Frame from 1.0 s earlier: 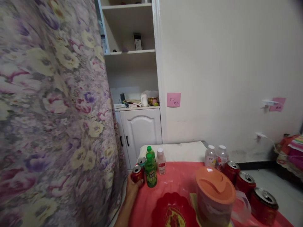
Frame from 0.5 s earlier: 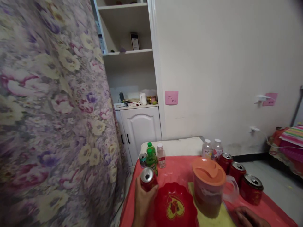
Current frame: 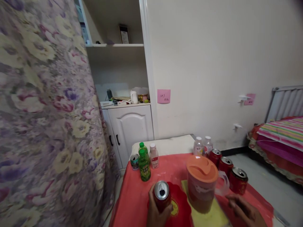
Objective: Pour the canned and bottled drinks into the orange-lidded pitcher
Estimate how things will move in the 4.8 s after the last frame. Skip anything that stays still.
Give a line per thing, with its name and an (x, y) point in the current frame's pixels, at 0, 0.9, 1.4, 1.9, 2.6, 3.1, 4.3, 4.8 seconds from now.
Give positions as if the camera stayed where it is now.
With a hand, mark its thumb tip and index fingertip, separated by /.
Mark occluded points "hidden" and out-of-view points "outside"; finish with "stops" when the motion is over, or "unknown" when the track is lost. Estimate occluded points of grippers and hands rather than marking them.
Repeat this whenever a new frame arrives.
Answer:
red soda can: (162, 196) (164, 196) (165, 196) (168, 199) (168, 201) stops
clear pitcher with orange lid: (202, 184) (202, 184) (200, 182) (208, 190) (204, 203) hidden (203, 198) (203, 197)
right hand: (230, 202)/(225, 199) (220, 177)/(217, 177) (219, 171)/(221, 182) (226, 173)/(237, 187) (207, 181)/(224, 189) unknown

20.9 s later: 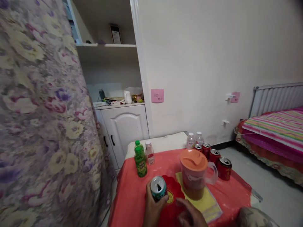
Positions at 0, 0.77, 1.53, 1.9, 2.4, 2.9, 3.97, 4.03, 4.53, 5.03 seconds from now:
teal soda can: (158, 189) (165, 192) (163, 189) (163, 189) (164, 191) (163, 195) (164, 196) stops
clear pitcher with orange lid: (193, 173) (193, 173) (193, 172) (194, 174) (203, 182) (198, 195) (199, 193) stops
left hand: (166, 194)/(156, 181) (170, 201)/(161, 182) (167, 199)/(160, 181) (167, 201)/(160, 181) (168, 203)/(161, 183) (168, 210)/(162, 186) (171, 212)/(165, 185) (171, 212)/(165, 186) (171, 214)/(165, 188) (171, 215)/(165, 189)
right hand: (179, 219)/(175, 201) (178, 211)/(175, 190) (210, 163)/(210, 169) (209, 162)/(213, 172) (215, 162)/(226, 174) (198, 174)/(215, 178) (189, 173)/(204, 178) (189, 174)/(203, 178) (187, 173)/(201, 176) (186, 173)/(201, 176)

